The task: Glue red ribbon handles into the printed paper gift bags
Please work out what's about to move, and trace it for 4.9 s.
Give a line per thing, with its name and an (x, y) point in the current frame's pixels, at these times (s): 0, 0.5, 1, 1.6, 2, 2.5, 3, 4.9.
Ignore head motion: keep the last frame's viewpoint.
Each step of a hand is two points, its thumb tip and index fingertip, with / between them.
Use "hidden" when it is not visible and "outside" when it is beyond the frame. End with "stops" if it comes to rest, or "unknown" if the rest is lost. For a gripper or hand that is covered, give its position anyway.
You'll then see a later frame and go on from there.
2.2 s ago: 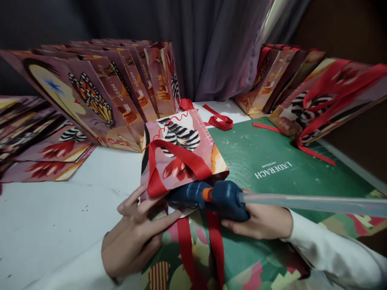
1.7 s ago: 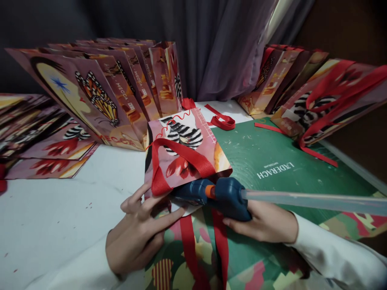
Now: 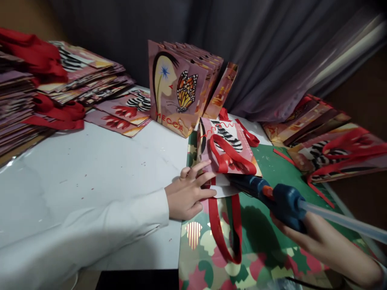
blue hot glue gun: (275, 197) (263, 193) (269, 194) (276, 196) (250, 185) (249, 185) (260, 189) hidden
pink printed gift bag with red ribbon handles: (227, 151) (223, 151) (222, 151) (224, 148) (226, 148) (226, 148) (227, 149) (218, 150)
left hand: (200, 201)/(216, 195) (204, 204)/(216, 196) (202, 204)/(214, 196) (192, 202)/(214, 194) (189, 200)/(214, 194) (189, 201)/(217, 193) (188, 201)/(214, 194) (197, 206)/(210, 198)

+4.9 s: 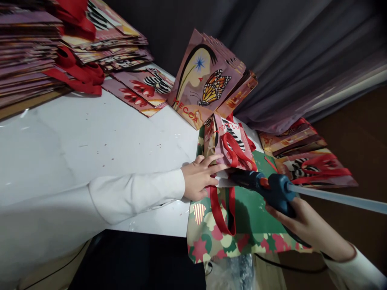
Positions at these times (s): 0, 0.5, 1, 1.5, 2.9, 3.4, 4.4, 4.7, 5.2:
blue hot glue gun: hidden (265, 186) (275, 190) (286, 195) (275, 195) (324, 224) (282, 196) stops
pink printed gift bag with red ribbon handles: (230, 147) (228, 146) (226, 146) (228, 146) (230, 147) (232, 147) (237, 148) (235, 147) (238, 149)
left hand: (204, 191)/(215, 186) (205, 192)/(216, 186) (207, 192)/(221, 185) (207, 190)/(216, 186) (206, 187)/(217, 185) (211, 186)/(218, 183) (219, 177)/(215, 176) stops

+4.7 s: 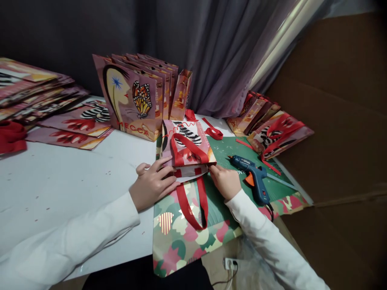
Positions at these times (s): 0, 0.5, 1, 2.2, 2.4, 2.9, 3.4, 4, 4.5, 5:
left hand: (177, 181)/(175, 181) (178, 179)/(175, 181) (177, 177)/(175, 177) (171, 175)/(179, 172) (176, 184)/(186, 179) (178, 187)/(187, 179) (177, 186)/(187, 177) (175, 181)/(185, 168) (176, 179)/(181, 169) (175, 180)/(181, 167)

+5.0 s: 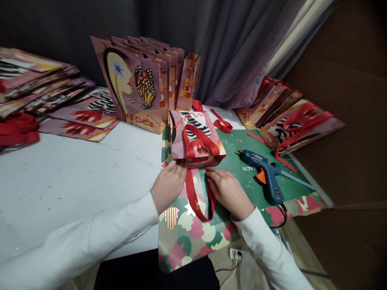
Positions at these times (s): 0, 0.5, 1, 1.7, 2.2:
pink printed gift bag with red ribbon handles: (195, 139) (196, 138) (195, 137) (203, 144) (203, 144)
left hand: (181, 174)/(187, 161) (186, 171)/(186, 169) (187, 169)/(188, 168) (237, 203)/(241, 193) (277, 241)/(286, 243)
right hand: (209, 179)/(204, 175) (210, 173)/(203, 165) (199, 170)/(194, 168) (280, 204)/(241, 195) outside/(307, 257)

